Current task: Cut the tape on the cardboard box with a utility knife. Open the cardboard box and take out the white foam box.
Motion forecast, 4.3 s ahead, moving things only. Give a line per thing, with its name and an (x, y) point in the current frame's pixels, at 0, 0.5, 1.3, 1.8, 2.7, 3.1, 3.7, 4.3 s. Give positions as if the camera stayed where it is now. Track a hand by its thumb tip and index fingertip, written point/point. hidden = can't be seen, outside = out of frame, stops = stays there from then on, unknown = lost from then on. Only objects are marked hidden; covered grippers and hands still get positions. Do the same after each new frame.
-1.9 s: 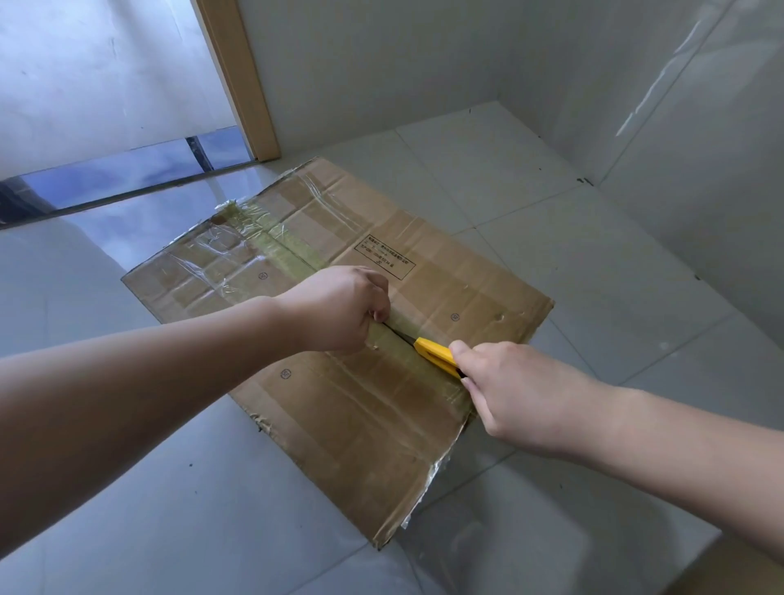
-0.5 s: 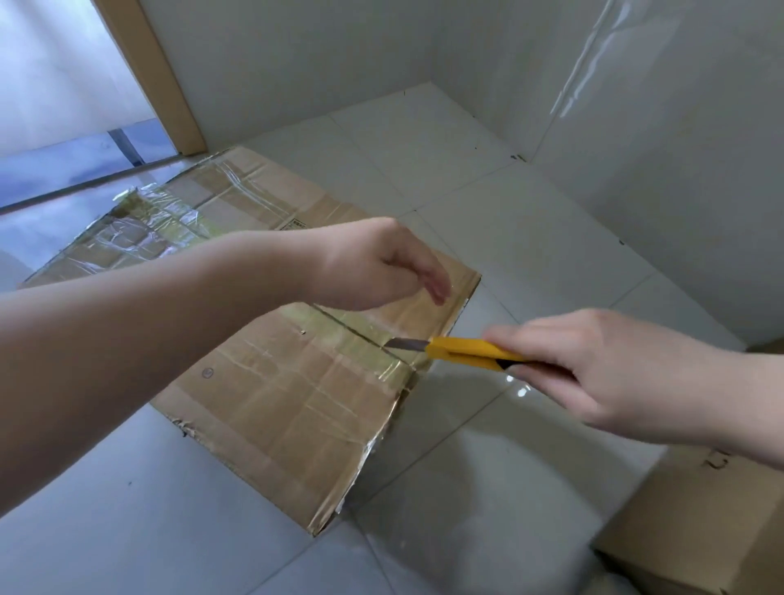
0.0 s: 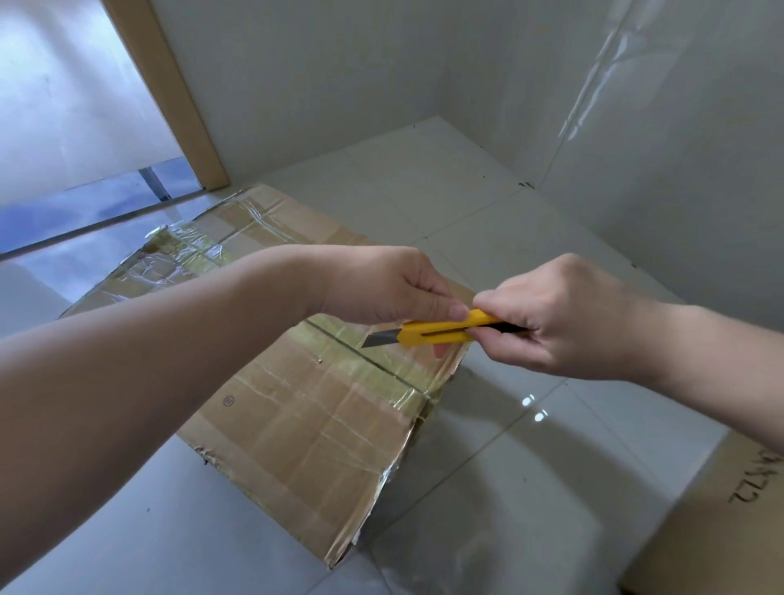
yellow utility knife: (463, 328) (460, 328) (624, 322) (626, 339) (635, 341) (643, 342) stops
worn cardboard box with stamp: (288, 343) (288, 343) (288, 343) (288, 343) (288, 343) (313, 364) (323, 359) (302, 358)
left hand: (479, 317)/(451, 352) (464, 315)/(442, 352) (604, 343)/(610, 334) (597, 355)/(605, 346) (270, 331)/(302, 332) (274, 328)/(313, 318) (294, 321)/(307, 319) (269, 264)/(279, 273)
right hand: (475, 323)/(511, 329) (502, 328)/(461, 294) (634, 332)/(640, 321) (640, 349)/(648, 349) (299, 306)/(294, 284) (346, 340)/(348, 313) (349, 327)/(337, 307) (344, 324)/(319, 285)

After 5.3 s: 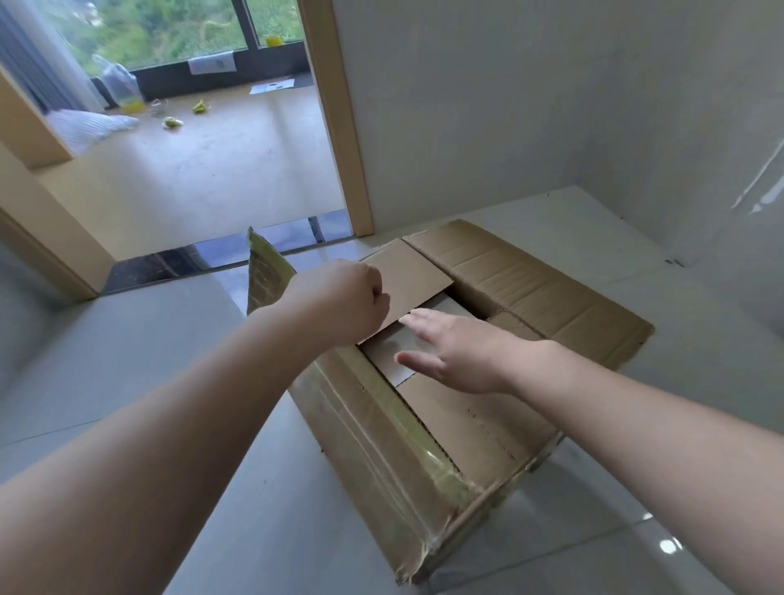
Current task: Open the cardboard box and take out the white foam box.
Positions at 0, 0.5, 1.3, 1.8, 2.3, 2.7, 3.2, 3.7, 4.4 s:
worn cardboard box with stamp: (423, 386) (418, 388) (394, 413) (435, 437) (427, 436) (414, 432) (401, 403) (412, 409) (510, 450)
left hand: (383, 284)/(373, 294) (306, 403)/(265, 420) (489, 421)/(467, 459) (542, 532)/(488, 503) (470, 395)/(445, 422) (398, 390)/(367, 383) (301, 300)/(295, 252) (299, 312)/(294, 275) (410, 298)/(425, 281)
right hand: (397, 352)/(401, 312) (319, 456)/(340, 418) (492, 419)/(484, 370) (558, 467)/(530, 405) (482, 422)/(499, 412) (423, 398)/(429, 371) (415, 336)/(423, 317) (444, 351)/(448, 326) (528, 382)/(530, 339)

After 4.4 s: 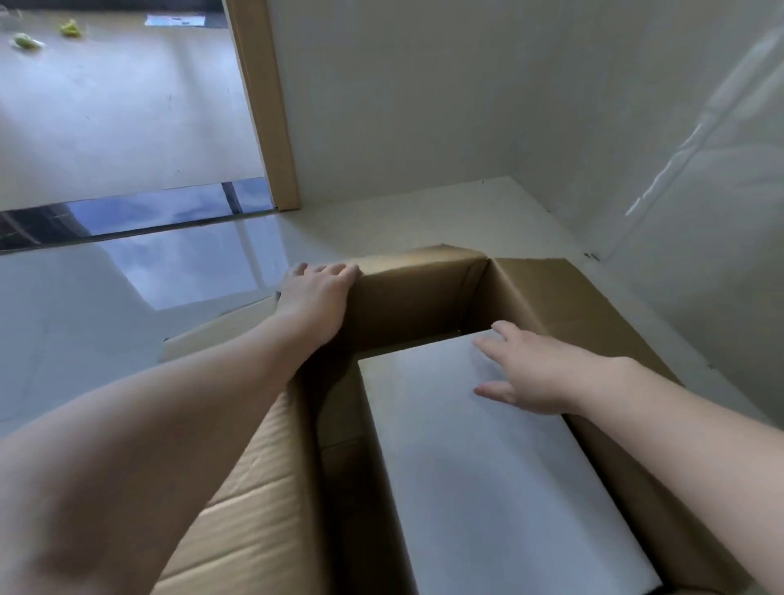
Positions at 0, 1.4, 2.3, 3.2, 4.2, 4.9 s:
worn cardboard box with stamp: (447, 454) (436, 403) stops
white foam box: (490, 472) (430, 433) (581, 119) (500, 2) (408, 225) (391, 230)
left hand: (339, 287)/(358, 267) (406, 414)/(354, 421) outside/(549, 30) outside (389, 151)/(383, 149) (400, 140)/(398, 134)
right hand: (473, 385)/(472, 335) (458, 389)/(473, 396) outside/(758, 31) outside (397, 172)/(408, 191) (399, 145)/(405, 137)

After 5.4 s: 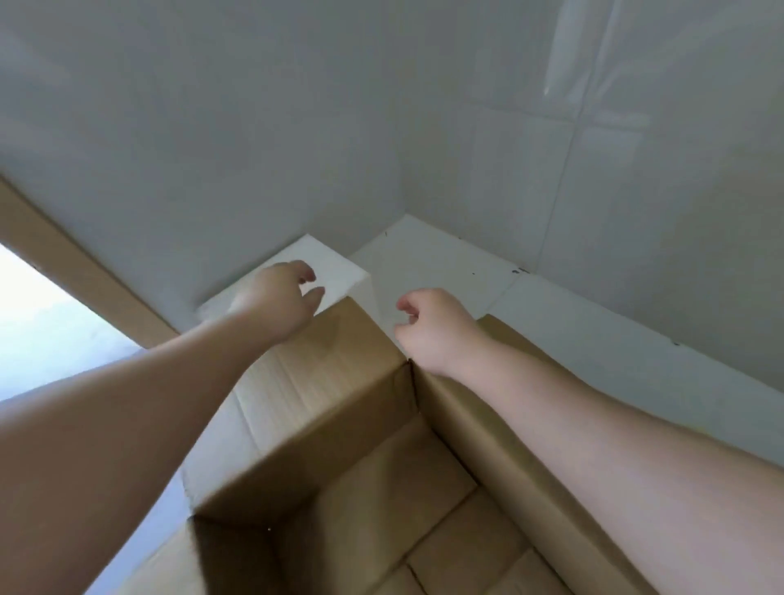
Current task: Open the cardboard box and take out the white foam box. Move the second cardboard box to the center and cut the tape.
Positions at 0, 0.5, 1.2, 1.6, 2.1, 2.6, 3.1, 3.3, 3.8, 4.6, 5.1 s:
worn cardboard box with stamp: (380, 503) (380, 503) outside outside outside hidden hidden hidden hidden hidden hidden
left hand: (320, 283)/(311, 271) (399, 357)/(381, 335) outside outside unknown
right hand: (398, 321)/(398, 295) (446, 375)/(430, 350) (481, 537)/(454, 460) outside outside outside outside outside outside outside outside

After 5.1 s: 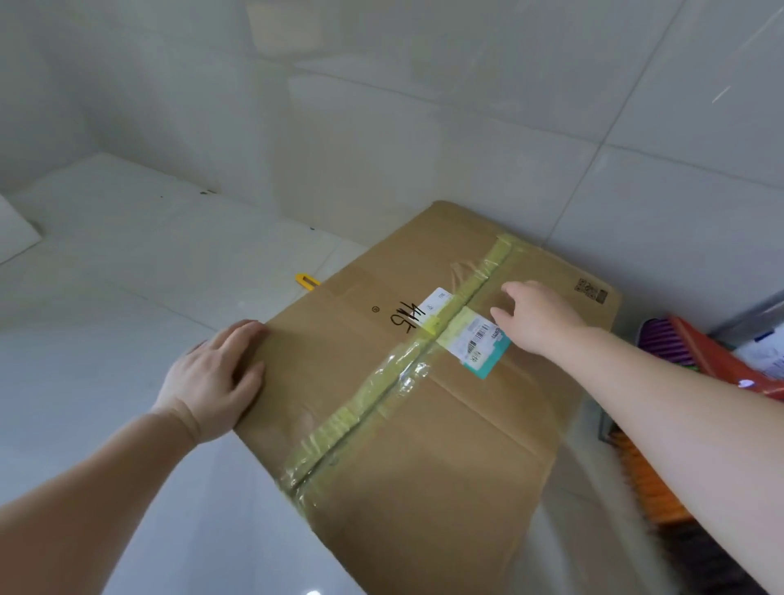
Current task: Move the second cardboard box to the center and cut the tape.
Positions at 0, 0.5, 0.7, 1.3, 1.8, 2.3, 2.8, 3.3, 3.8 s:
cardboard box with shipping label: (423, 374) (424, 374) (421, 376) (303, 439) (43, 547) (19, 534) (102, 480) (81, 506) (81, 506)
left hand: (264, 362)/(262, 325) (279, 335)/(258, 323) (280, 336)/(258, 327) (135, 368)/(125, 359) outside (10, 385)/outside (225, 308)/(201, 279) (231, 286)/(210, 257) (233, 287)/(212, 256)
right hand: (495, 303)/(506, 290) (483, 252)/(521, 239) (484, 253)/(523, 238) (416, 302)/(469, 289) (196, 379)/(277, 328) (192, 323)/(259, 311) (289, 306)/(324, 306) (326, 295)/(331, 294) (337, 299)/(336, 299)

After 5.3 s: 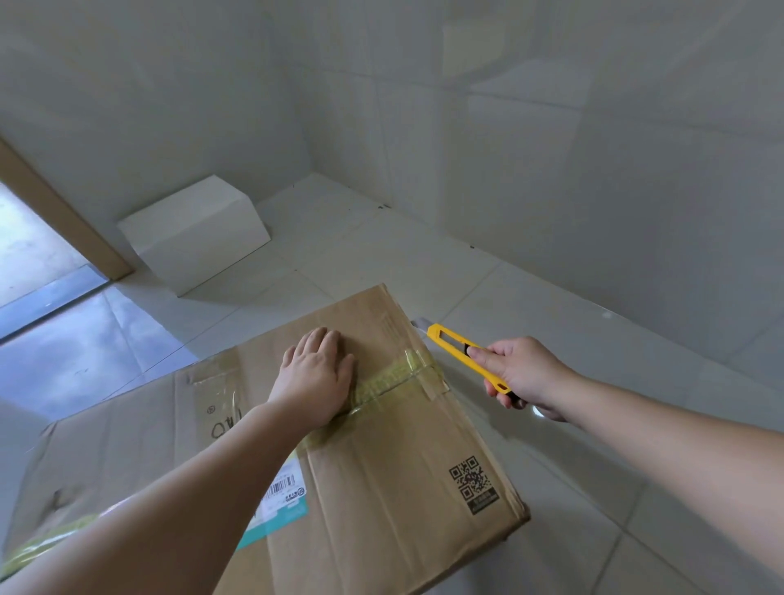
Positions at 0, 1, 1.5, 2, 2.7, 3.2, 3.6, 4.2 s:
yellow utility knife: (473, 362) (498, 390) (505, 399) (536, 432) (599, 406) (566, 424) (534, 411) (479, 366)
left hand: (349, 350)/(338, 331) (363, 353)/(347, 324) (365, 353)/(346, 323) (364, 353)/(345, 324) (410, 381)/(450, 377) (429, 390)/(468, 386) (423, 387)/(459, 373) (376, 363)/(386, 337)
right hand: (468, 347)/(477, 371) (488, 378)/(498, 399) (493, 387)/(507, 409) (521, 421)/(535, 442) (601, 412)/(606, 416) (586, 431)/(550, 402) (533, 417)/(520, 393) (474, 368)/(462, 335)

